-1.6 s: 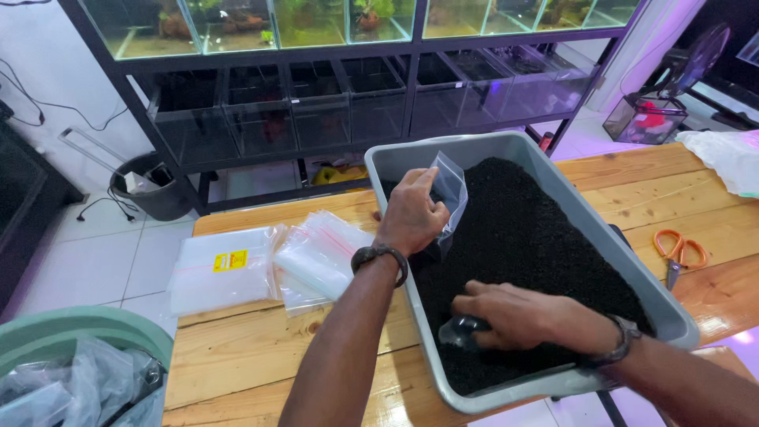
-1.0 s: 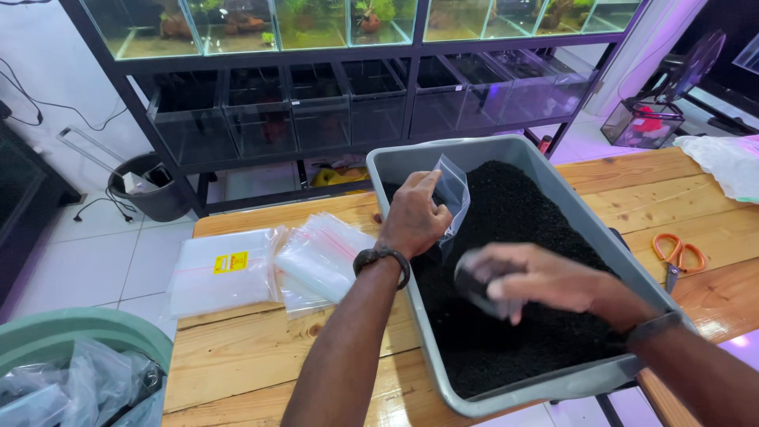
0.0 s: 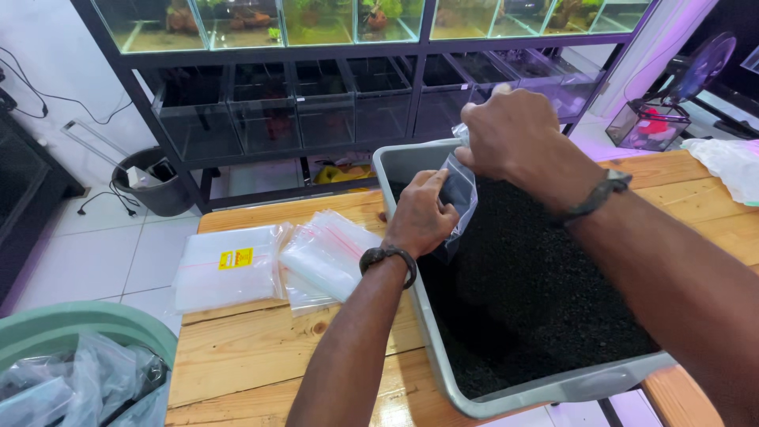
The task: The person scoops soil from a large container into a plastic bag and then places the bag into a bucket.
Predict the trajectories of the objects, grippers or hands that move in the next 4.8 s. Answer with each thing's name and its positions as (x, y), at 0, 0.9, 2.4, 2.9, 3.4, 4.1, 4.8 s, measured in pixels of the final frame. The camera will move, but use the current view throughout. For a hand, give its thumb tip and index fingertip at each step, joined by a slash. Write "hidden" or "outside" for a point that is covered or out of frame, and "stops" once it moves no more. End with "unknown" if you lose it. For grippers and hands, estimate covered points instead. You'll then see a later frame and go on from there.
clear zip bag with black soil: (458, 206) (446, 214) (487, 163) (324, 249) (427, 236) (406, 235) (306, 357)
clear cut-bottle scoop: (467, 138) hidden (462, 301) stops
left hand: (450, 207)/(448, 167) (445, 188)/(436, 168) (433, 85)/(456, 103) (249, 160)/(276, 177) (368, 179)/(389, 205) (325, 149)/(347, 176) (248, 341)/(271, 341)
right hand: (451, 147)/(479, 127) (456, 255)/(457, 246) (565, 92)/(575, 98) (418, 166)/(427, 173) (492, 174)/(493, 172) (505, 148)/(507, 150) (374, 322)/(367, 324)

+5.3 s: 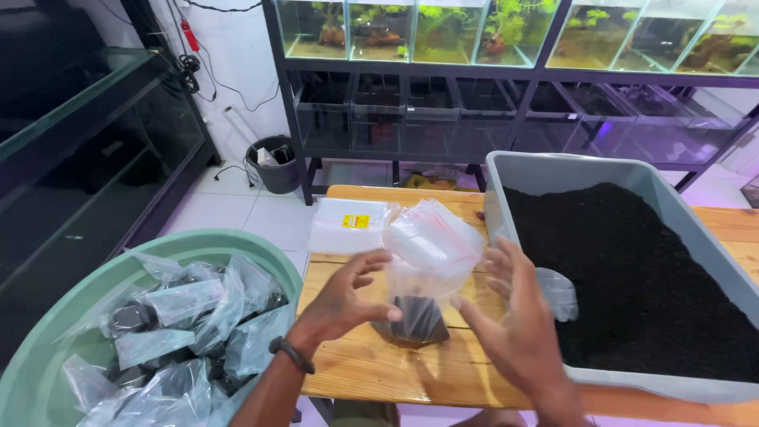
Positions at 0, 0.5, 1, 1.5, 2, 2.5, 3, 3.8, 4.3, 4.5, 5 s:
clear zip bag with black soil: (419, 297) (415, 300) (414, 312) (416, 312) (418, 314) (413, 313) (415, 309) (419, 306) (375, 297) (312, 304) (181, 335)
left hand: (399, 315)/(390, 255) (421, 309)/(418, 295) (405, 289)/(408, 298) (419, 283)/(421, 277) (425, 287)/(426, 279) (394, 282)/(397, 271) (416, 279)/(416, 269) (411, 296)/(407, 284) (349, 287)/(356, 296) (274, 289)/(293, 301) (150, 327)/(155, 325)
right hand: (455, 301)/(500, 238) (415, 310)/(425, 283) (441, 295)/(438, 290) (442, 286)/(440, 284) (433, 283)/(433, 286) (441, 285)/(437, 283) (449, 284)/(443, 279) (455, 292)/(457, 298) (403, 267)/(394, 277) (332, 268)/(324, 280) (178, 300)/(190, 307)

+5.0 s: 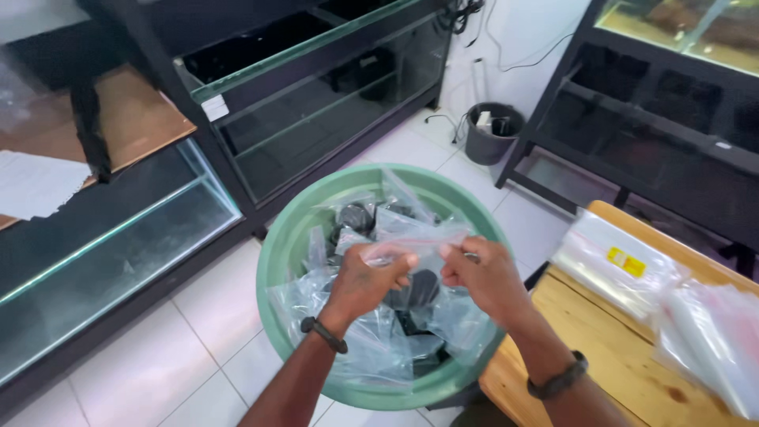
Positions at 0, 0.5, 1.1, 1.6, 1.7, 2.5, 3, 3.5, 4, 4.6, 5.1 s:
clear zip bag with black soil: (415, 273) (344, 229) (312, 235) (312, 230) (317, 231) (317, 231) (317, 231) (317, 231) hidden hidden hidden
left hand: (416, 261)/(414, 259) (328, 208)/(331, 209) (298, 209)/(297, 214) (305, 221)/(284, 221) (297, 231)/(250, 221) (368, 246)/(364, 228) (534, 287)/(538, 269) outside outside outside outside
right hand: (442, 248)/(444, 260) (354, 193)/(352, 196) (345, 249)/(347, 229) (351, 275)/(350, 251) (353, 281)/(353, 257) (390, 281)/(391, 253) (529, 297)/(536, 270) outside outside outside outside

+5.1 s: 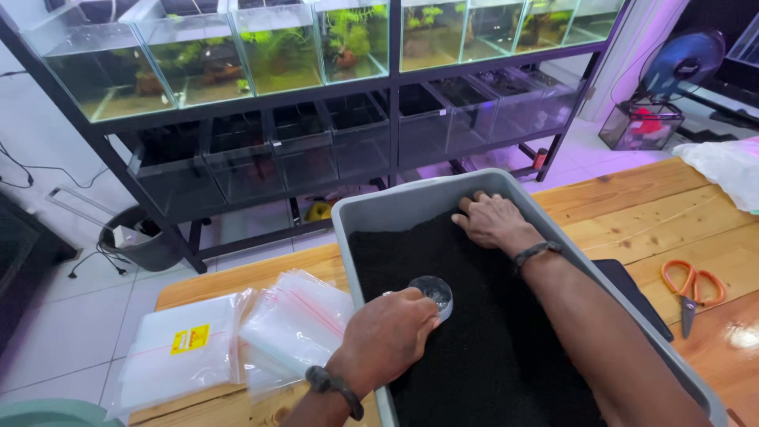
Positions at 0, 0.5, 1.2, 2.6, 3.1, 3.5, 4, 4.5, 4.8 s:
clear cut-bottle scoop: (429, 299) (426, 295) (430, 297) (429, 299) (430, 291) (434, 284) stops
left hand: (436, 318)/(425, 333) (434, 310)/(423, 324) (439, 314)/(427, 326) (437, 314)/(427, 326) (441, 309)/(435, 317) (443, 306)/(435, 316) (445, 304)/(450, 289) (445, 307)/(445, 305) (445, 309)/(446, 304)
right hand: (452, 216)/(467, 211) (449, 259)/(461, 261) (459, 309)/(476, 318) (469, 354)/(501, 362) (458, 231)/(480, 228) (431, 222)/(450, 237) (433, 293)/(419, 278) (458, 420)/(442, 407) (473, 295)/(457, 285)

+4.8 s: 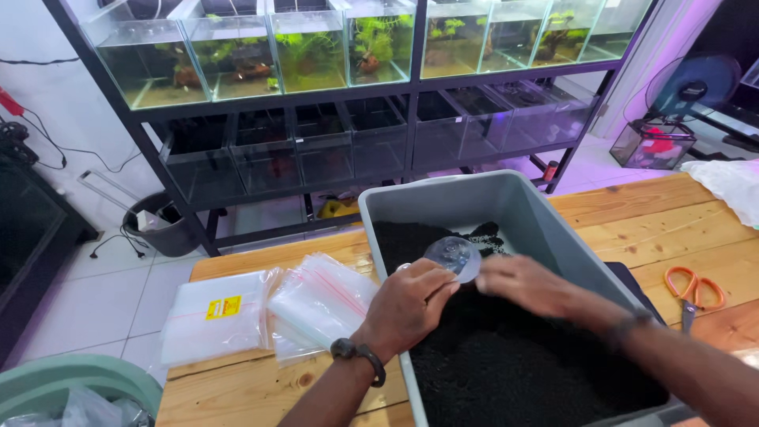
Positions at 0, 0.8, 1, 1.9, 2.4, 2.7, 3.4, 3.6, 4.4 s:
clear cut-bottle scoop: (451, 261) (455, 260) (455, 258) (417, 299) (356, 289) (360, 289) (366, 288) (368, 289) (375, 293)
left hand: (456, 286)/(456, 283) (456, 281)/(452, 285) (455, 279)/(455, 281) (426, 341)/(425, 327) (417, 345)/(365, 301) (414, 347)/(370, 300) (408, 342)/(374, 300) (409, 344)/(376, 301) (413, 346)/(379, 304)
right hand: (480, 282)/(465, 274) (415, 232)/(415, 235) (421, 252)/(404, 236) (470, 344)/(468, 352) (378, 247)/(369, 219) (375, 259)/(376, 258) (426, 347)/(425, 346) (457, 366)/(448, 360) (404, 272)/(393, 254)

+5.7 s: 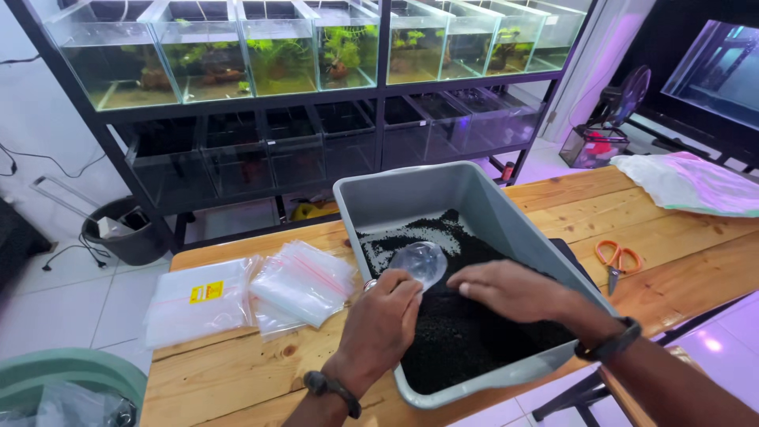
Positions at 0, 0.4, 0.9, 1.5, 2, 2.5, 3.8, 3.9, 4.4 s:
clear cut-bottle scoop: (416, 267) (460, 289) (474, 313) (464, 305) (462, 320) stops
empty clear zip bag: hidden hidden (294, 280) (301, 282) (294, 263) (268, 248) (356, 260) (353, 257) (324, 263)
left hand: (420, 294)/(422, 292) (456, 293)/(459, 293) (327, 288)/(331, 279) (323, 307)/(321, 315) (284, 270)/(286, 272) (239, 243)/(246, 244) (325, 218)/(350, 189) (320, 219)/(344, 192) (349, 265)/(326, 254)
right hand: (460, 290)/(447, 289) (478, 310)/(455, 245) (528, 285)/(482, 264) (535, 274)/(492, 259) (518, 259)/(496, 236) (529, 257)/(508, 246) (391, 247)/(376, 246) (385, 248)/(377, 250) (341, 266)/(352, 268)

